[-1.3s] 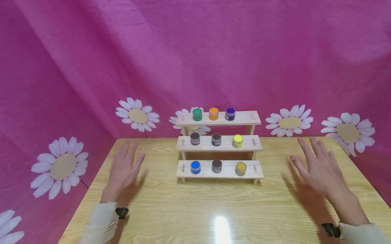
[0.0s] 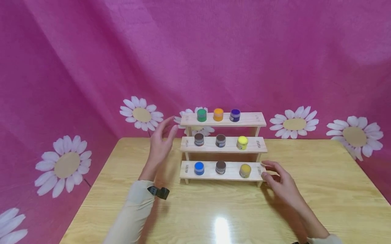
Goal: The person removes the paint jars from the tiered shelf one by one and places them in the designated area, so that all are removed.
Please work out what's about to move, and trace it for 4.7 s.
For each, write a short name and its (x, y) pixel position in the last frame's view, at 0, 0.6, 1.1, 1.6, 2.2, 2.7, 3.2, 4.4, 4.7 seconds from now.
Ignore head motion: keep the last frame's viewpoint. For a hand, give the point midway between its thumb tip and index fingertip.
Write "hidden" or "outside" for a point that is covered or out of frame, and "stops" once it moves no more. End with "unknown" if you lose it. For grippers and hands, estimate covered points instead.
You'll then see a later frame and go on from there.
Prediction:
green paint jar: (202, 115) (202, 115) (202, 114) (201, 115) (185, 121) (175, 133) (171, 142) (172, 156) (172, 157)
left hand: (180, 122) (197, 113) (204, 112) (203, 113) (188, 119) (178, 131) (174, 140) (175, 154) (176, 155)

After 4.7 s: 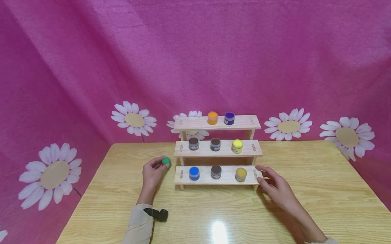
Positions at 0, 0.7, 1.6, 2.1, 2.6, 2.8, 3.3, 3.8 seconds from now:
left hand: (170, 159) (169, 153) (187, 138) (200, 120) (210, 113) (213, 113) (215, 116) (213, 116)

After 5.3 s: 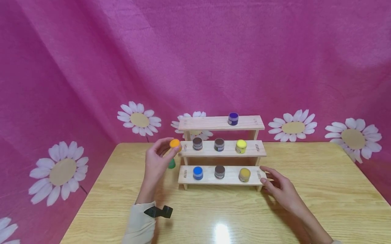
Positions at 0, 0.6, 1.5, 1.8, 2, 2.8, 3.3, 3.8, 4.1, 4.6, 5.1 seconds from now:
orange paint jar: (175, 145) (158, 151) (156, 161) stops
left hand: (180, 142) (163, 148) (160, 158) (161, 159) (161, 160) (161, 148) (178, 144) (203, 138) (216, 130) (228, 119) (234, 117)

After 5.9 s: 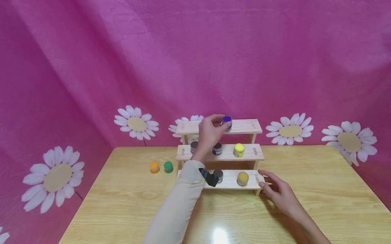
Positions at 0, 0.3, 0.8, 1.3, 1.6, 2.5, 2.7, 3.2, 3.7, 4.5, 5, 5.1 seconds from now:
purple paint jar: (227, 122) (215, 126) (197, 133) (181, 146) (170, 149) (145, 157) (142, 160) (139, 165) (141, 166) stops
left hand: (228, 120) (218, 124) (201, 131) (184, 142) (173, 147) (150, 155) (147, 157) (144, 163) (146, 164) (144, 161) (147, 152) (149, 151)

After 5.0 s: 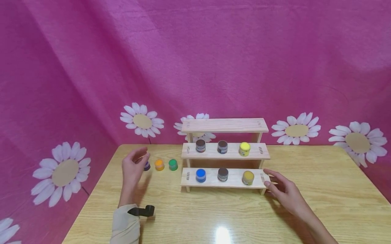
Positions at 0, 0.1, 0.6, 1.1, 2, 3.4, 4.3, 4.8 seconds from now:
dark brown paint jar: (200, 146) (200, 146) (200, 146) (200, 146) (200, 146) (190, 145) (172, 160) (171, 171)
left hand: (152, 150) (154, 149) (167, 147) (182, 147) (198, 143) (193, 144) (176, 158) (175, 169)

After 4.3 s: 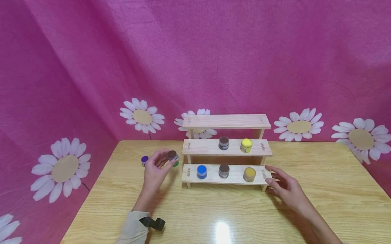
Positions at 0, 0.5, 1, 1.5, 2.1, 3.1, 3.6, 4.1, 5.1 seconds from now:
dark brown paint jar: (173, 157) (171, 168) (171, 173) stops
dark brown paint jar: (224, 143) (224, 143) (224, 143) (224, 143) (224, 143) (224, 143) (224, 143) (224, 143) (206, 148)
left hand: (177, 155) (175, 166) (174, 170) (174, 171) (176, 160) (207, 144) (222, 140) (226, 140) (210, 145)

